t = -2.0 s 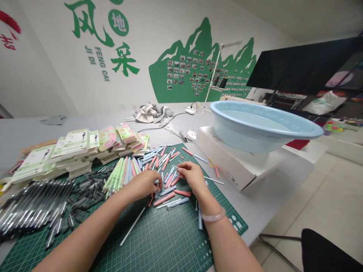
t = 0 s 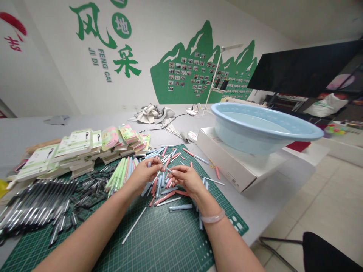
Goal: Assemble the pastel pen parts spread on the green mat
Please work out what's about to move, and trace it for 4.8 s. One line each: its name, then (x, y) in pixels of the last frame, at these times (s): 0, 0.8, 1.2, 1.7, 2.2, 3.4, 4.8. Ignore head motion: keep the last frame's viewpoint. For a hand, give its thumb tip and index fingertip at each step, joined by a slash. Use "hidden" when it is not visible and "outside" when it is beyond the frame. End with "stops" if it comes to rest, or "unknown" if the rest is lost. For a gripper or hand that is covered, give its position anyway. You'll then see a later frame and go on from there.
light blue pen barrel: (153, 165) (154, 163) (156, 163) (164, 169) (172, 171) (163, 174) (165, 174)
left hand: (164, 166)/(164, 167) (151, 156)/(156, 157) (152, 156)/(155, 160) (163, 166)/(162, 166) (159, 170)/(162, 175) (160, 162)/(160, 162) (162, 161)/(161, 162)
right hand: (172, 172)/(171, 170) (169, 173)/(168, 171) (169, 172)/(168, 170) (171, 170)/(170, 168) (172, 170)/(169, 167) (163, 179)/(161, 176) (164, 178)/(162, 174)

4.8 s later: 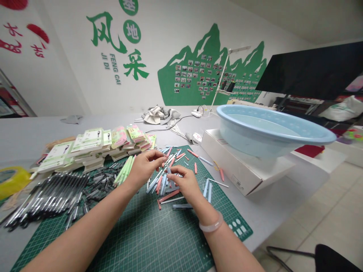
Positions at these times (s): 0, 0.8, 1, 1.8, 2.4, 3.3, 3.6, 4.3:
light blue pen barrel: (170, 172) (185, 168) (187, 166) (190, 165) (196, 162) (194, 165) (185, 169) (178, 171)
left hand: (167, 159)/(167, 160) (158, 169)/(157, 170) (159, 172)/(159, 171) (166, 165)/(171, 165) (172, 169)/(176, 171) (178, 170)/(177, 170) (176, 151)/(173, 151) (177, 160)/(176, 159)
right hand: (169, 176)/(167, 172) (184, 164)/(183, 162) (185, 163)/(184, 161) (190, 161)/(189, 158) (195, 158)/(194, 156) (193, 160)/(192, 158) (184, 166)/(182, 163) (177, 169)/(174, 166)

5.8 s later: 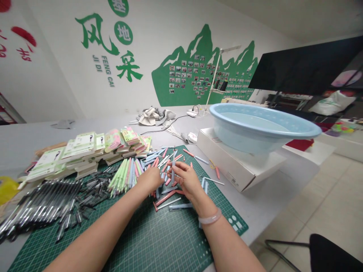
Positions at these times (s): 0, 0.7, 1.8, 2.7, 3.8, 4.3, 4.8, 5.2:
light blue pen cap: hidden (156, 161) (153, 158) (152, 165) (158, 170) (151, 144) (153, 146) (156, 151)
white pen refill: (174, 157) (172, 157) (166, 164) (172, 158) (174, 157) (167, 164) (168, 164) (168, 161)
left hand: (162, 179)/(160, 180) (159, 168)/(158, 169) (168, 159)/(164, 162) (162, 171)/(164, 171) (163, 176)/(162, 177) (160, 149)/(159, 149) (163, 150)/(162, 151) (165, 155)/(164, 156)
right hand: (174, 167)/(170, 164) (171, 169)/(167, 165) (166, 173)/(164, 170) (172, 168)/(170, 162) (174, 167)/(172, 161) (168, 172)/(166, 166) stops

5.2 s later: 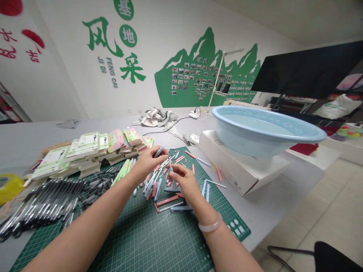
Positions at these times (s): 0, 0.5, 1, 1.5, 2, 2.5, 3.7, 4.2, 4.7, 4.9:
light blue pen barrel: (172, 175) (172, 175) (172, 175) (172, 175) (174, 172) (171, 182) (167, 182) (166, 183) (157, 172) (159, 172)
light blue pen cap: (159, 152) (155, 150) (161, 149) (161, 146) (167, 157) (164, 162) (159, 161) (160, 163) (152, 163) (153, 164)
left hand: (168, 156)/(167, 157) (157, 141)/(163, 144) (160, 142)/(163, 147) (167, 148)/(168, 153) (171, 159)/(172, 163) (168, 162)/(169, 167) (163, 161)/(165, 166) (164, 163)/(165, 168) (152, 154)/(154, 159) (153, 155)/(155, 159)
right hand: (170, 174)/(168, 167) (171, 173)/(168, 166) (170, 173)/(168, 167) (170, 174)/(167, 167) (172, 170)/(173, 169) (167, 174)/(169, 177) (168, 172)/(163, 177) (165, 177)/(164, 181) (168, 178)/(161, 168) (167, 177)/(162, 171)

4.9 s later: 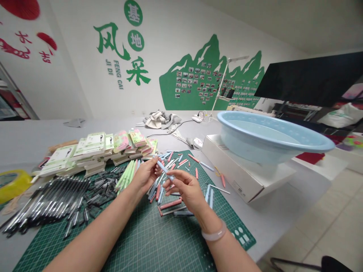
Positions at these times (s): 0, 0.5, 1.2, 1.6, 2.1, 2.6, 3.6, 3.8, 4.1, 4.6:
light blue pen barrel: (169, 175) (165, 178) (140, 183) (141, 177) (141, 177) hidden hidden hidden hidden hidden
light blue pen cap: (161, 166) (161, 167) (140, 167) (139, 166) (139, 166) hidden hidden hidden hidden hidden
light blue pen barrel: hidden hidden (177, 193) (177, 193) (174, 191) (176, 177) (186, 175) (186, 175) stops
left hand: (160, 158)/(161, 162) (161, 158)/(163, 163) (141, 168)/(135, 166) (163, 187)/(162, 188) (165, 187)/(162, 187) (170, 176)/(170, 178) (161, 179)/(159, 178) (163, 179)/(160, 179) (168, 182)/(167, 182) (165, 188)/(167, 189)
right hand: (174, 180)/(168, 174) (170, 185)/(165, 175) (203, 165)/(203, 162) (182, 188)/(179, 185) (178, 191)/(177, 189) (176, 180)/(175, 172) (185, 171)/(187, 169) (186, 171)/(187, 169) stops

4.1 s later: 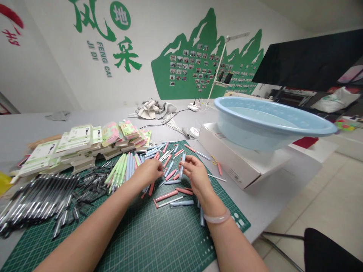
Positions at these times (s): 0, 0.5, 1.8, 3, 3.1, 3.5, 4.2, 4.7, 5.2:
light blue pen barrel: (182, 166) (183, 166) (186, 165) (185, 165) (185, 165) (183, 171) (183, 168) (188, 164) (182, 158)
left hand: (162, 174)/(161, 174) (159, 180)/(161, 181) (170, 176)/(170, 177) (171, 178)/(175, 179) (171, 179)/(175, 179) (166, 181)/(169, 181) (164, 186)/(167, 187) (156, 171)/(159, 172) (154, 166)/(156, 166)
right hand: (182, 162)/(184, 158) (182, 162)/(184, 159) (186, 161)/(187, 158) (176, 168)/(175, 165) (176, 167)/(176, 166) (184, 159)/(179, 158) (183, 160)/(183, 156) (189, 157)/(190, 155) (183, 161)/(183, 151)

